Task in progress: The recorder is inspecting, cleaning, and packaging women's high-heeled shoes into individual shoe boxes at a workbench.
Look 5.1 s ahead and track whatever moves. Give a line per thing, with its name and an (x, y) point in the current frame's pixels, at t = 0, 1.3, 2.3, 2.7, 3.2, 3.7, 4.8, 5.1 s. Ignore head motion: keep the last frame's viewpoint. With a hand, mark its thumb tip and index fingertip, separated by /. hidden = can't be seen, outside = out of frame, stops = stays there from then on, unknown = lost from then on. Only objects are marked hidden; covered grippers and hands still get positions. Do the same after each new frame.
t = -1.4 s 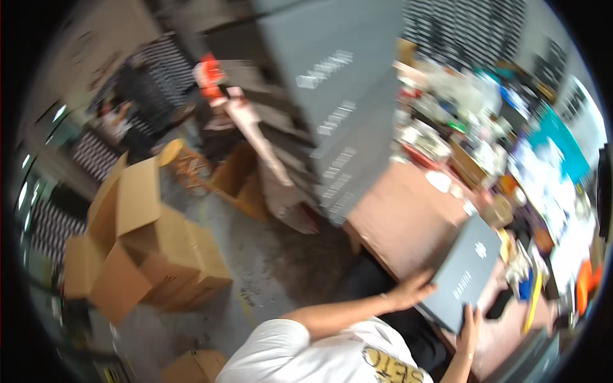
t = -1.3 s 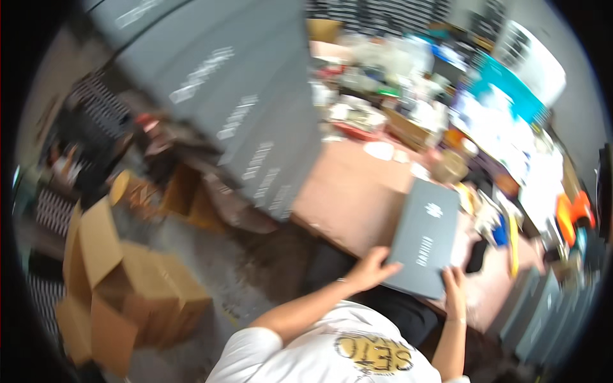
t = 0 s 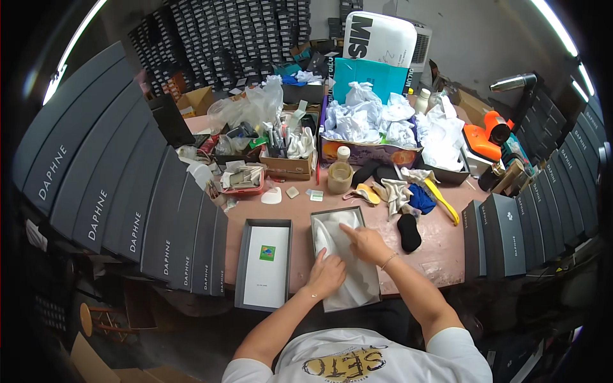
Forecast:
white high-heeled shoe: hidden (291, 293) (338, 281) (347, 241) (320, 281) (314, 281) (295, 299) (306, 301)
white translucent shoe bag: (337, 247) (297, 301) (285, 223) (239, 196) (298, 224) stops
white paper stuffing ball: hidden hidden hidden hidden (322, 277) (355, 253) (353, 237) (353, 237)
left hand: (345, 272)/(342, 268) (274, 270)/(290, 262) (215, 183)/(232, 179) (178, 225)/(180, 225) (295, 286)/(316, 275) (313, 297)/(309, 279) (274, 274)/(278, 269) (295, 281)/(291, 269)
right hand: (354, 247)/(345, 224) (278, 261)/(282, 250) (344, 296)/(337, 276) (377, 273)/(361, 254) (351, 284)/(338, 274) (351, 266)/(350, 245) (277, 313)/(285, 304) (298, 328)/(299, 309)

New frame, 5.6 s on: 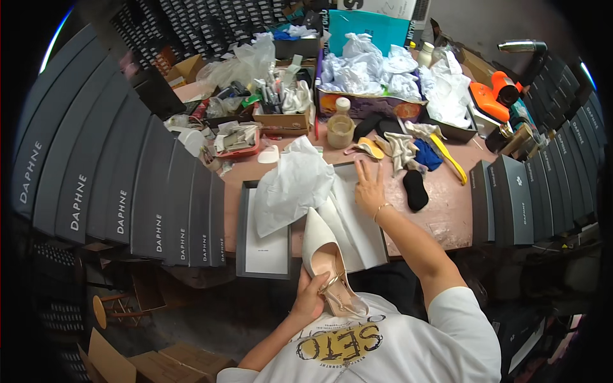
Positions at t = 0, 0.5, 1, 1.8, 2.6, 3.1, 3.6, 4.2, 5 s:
white high-heeled shoe: (327, 260) (311, 242) (277, 228) (263, 205) stops
white high-heeled shoe: hidden hidden hidden (313, 225) (340, 221) (393, 182) (314, 236) (306, 233) (297, 263)
white translucent shoe bag: (351, 230) (351, 230) (351, 230) (320, 221) (305, 238) (339, 211) stops
white paper stuffing ball: (364, 194) (312, 249) (274, 213) (259, 197) stops
white paper stuffing ball: hidden hidden hidden hidden hidden (404, 188) (316, 243) (347, 213) (347, 213)
left hand: (327, 276)/(319, 256) (317, 272)/(302, 237) (267, 234)/(260, 217) (311, 250)/(292, 226) (240, 226)/(263, 222) (322, 211)/(325, 199) (315, 255)/(328, 245) (289, 243)/(320, 241) (272, 234)/(286, 231)
right hand: (357, 190)/(359, 180) (316, 264)/(309, 247) (331, 245)/(333, 215) (329, 221)/(329, 205) (356, 236)/(362, 208) (417, 192)/(424, 176) (325, 258)/(327, 238) (308, 260)/(306, 241) (279, 285)/(288, 262)

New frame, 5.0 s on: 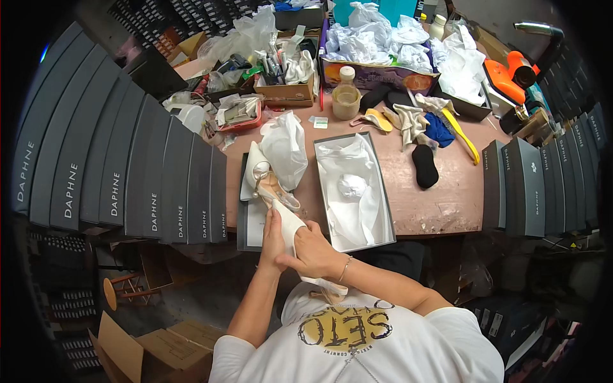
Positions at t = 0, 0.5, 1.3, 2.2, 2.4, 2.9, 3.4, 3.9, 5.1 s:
white high-heeled shoe: (297, 237) (307, 244) (320, 233) (274, 212) (276, 212) (299, 209) (325, 209) (319, 219) (349, 234)
white paper stuffing ball: (351, 187) (351, 187) (324, 241) hidden hidden (290, 193) hidden hidden hidden
left hand: (271, 207)/(287, 204) (287, 210)/(300, 202) (326, 260)/(318, 228) (273, 208)/(310, 191) (277, 210)/(318, 193) (250, 207)/(286, 189) (262, 219)/(277, 214) (258, 218)/(276, 210) (331, 270)/(338, 229)
right hand: (277, 261)/(288, 236) (327, 283)/(321, 272) (333, 253)/(330, 234) (317, 268)/(316, 254) (318, 271)/(318, 259) (329, 251)/(325, 209) (369, 211)/(355, 209) (386, 217)/(363, 218) (365, 239)/(366, 220)

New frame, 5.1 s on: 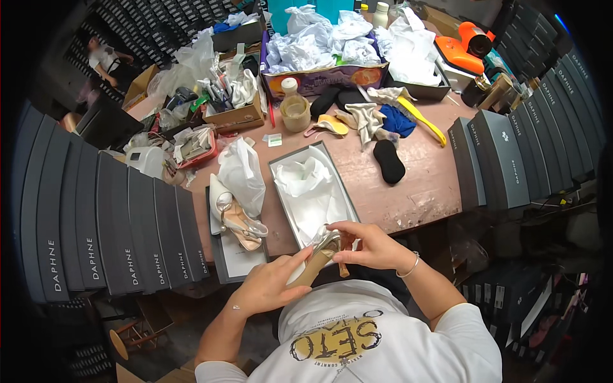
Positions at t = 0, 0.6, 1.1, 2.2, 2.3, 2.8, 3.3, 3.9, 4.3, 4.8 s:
white high-heeled shoe: (233, 212) (233, 212) (233, 212) (233, 212) (233, 212) (223, 202) (225, 207) (294, 272) (279, 265) (283, 273)
white high-heeled shoe: (314, 259) (311, 263) (314, 264) (290, 287) (285, 284) (288, 181) stops
black oval sponge: (389, 161) (389, 161) (389, 161) (307, 235) (336, 198) (357, 185) (348, 209) (297, 207) (303, 197) (317, 275)
left hand: (309, 291)/(308, 249) (304, 290)/(304, 253) (328, 277)/(324, 231) (309, 279)/(313, 252) (293, 275)/(302, 247) (262, 219)/(258, 194) (231, 224)/(224, 215) (299, 265)/(306, 260) (255, 244)/(272, 236) (259, 263)/(281, 251)
right hand: (336, 256)/(334, 235) (332, 223)/(324, 236) (324, 224)/(320, 228) (332, 241)/(308, 234) (348, 206)/(332, 193) (370, 196)/(358, 173) (357, 218)/(345, 195) (314, 224)/(293, 217) (327, 211)/(305, 185) (343, 273)/(314, 268)

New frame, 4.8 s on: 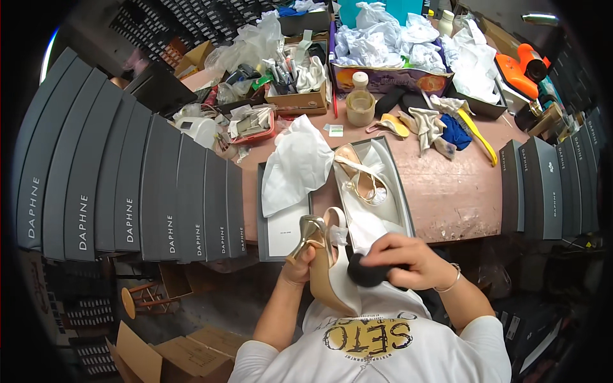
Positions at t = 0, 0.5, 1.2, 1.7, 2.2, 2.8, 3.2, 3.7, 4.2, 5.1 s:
white high-heeled shoe: (329, 263) (349, 262) (349, 244) (329, 246) (327, 264) (332, 201) (410, 197) (345, 218) (358, 245) (288, 225)
white translucent shoe bag: (297, 165) (297, 165) (297, 165) (297, 165) (297, 165) (297, 165) (302, 160) (314, 194) (310, 209) (292, 223)
white paper stuffing ball: hidden hidden hidden hidden (328, 265) (339, 203) hidden hidden hidden hidden
black oval sponge: (369, 270) (349, 190) (356, 236) (420, 172) (431, 177) stops
left hand: (309, 250)/(331, 241) (339, 257)/(355, 240) (351, 266)/(344, 226) (310, 235)/(338, 227) (329, 257)/(338, 239) (304, 201)/(309, 188) (319, 135)/(313, 133) (287, 230)/(292, 222) (312, 244)/(322, 217) (269, 245)/(261, 234)
right hand: (392, 273)/(368, 263) (359, 198)/(355, 181) (381, 240)/(369, 232) (417, 176)/(416, 154) (360, 239)/(357, 229) (358, 259)/(349, 209) (433, 234)/(411, 197) (355, 217)/(344, 200) (374, 232)/(349, 230) (335, 230)/(335, 212)

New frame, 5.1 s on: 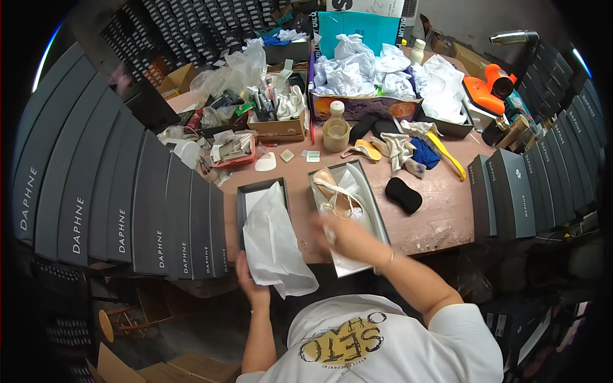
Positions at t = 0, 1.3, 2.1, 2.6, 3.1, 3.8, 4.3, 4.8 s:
white high-heeled shoe: (271, 244) hidden hidden hidden hidden (274, 244) (273, 244) (343, 211)
white high-heeled shoe: (335, 195) (416, 213) (387, 233) (393, 228) (426, 221) (443, 202) stops
white translucent shoe bag: (275, 243) (282, 242) (282, 242) (282, 242) (282, 242) (282, 242) (272, 244) (343, 209)
white translucent shoe bag: (354, 206) (345, 210) (380, 192) (380, 219) (423, 220) (443, 200) stops
left hand: (254, 264)/(245, 253) (314, 182)/(306, 176) (362, 236)/(374, 219) (395, 269)/(411, 258) (416, 299)/(436, 291) (274, 269)/(262, 255) (259, 258)/(274, 247) (330, 264)/(314, 242)
right hand: (318, 246)/(317, 229) (426, 225)/(393, 216) (392, 217)/(376, 214) (404, 202)/(391, 193) (404, 233)/(404, 218) (380, 259)/(373, 228) (288, 284)/(278, 287) (339, 238)/(340, 218)

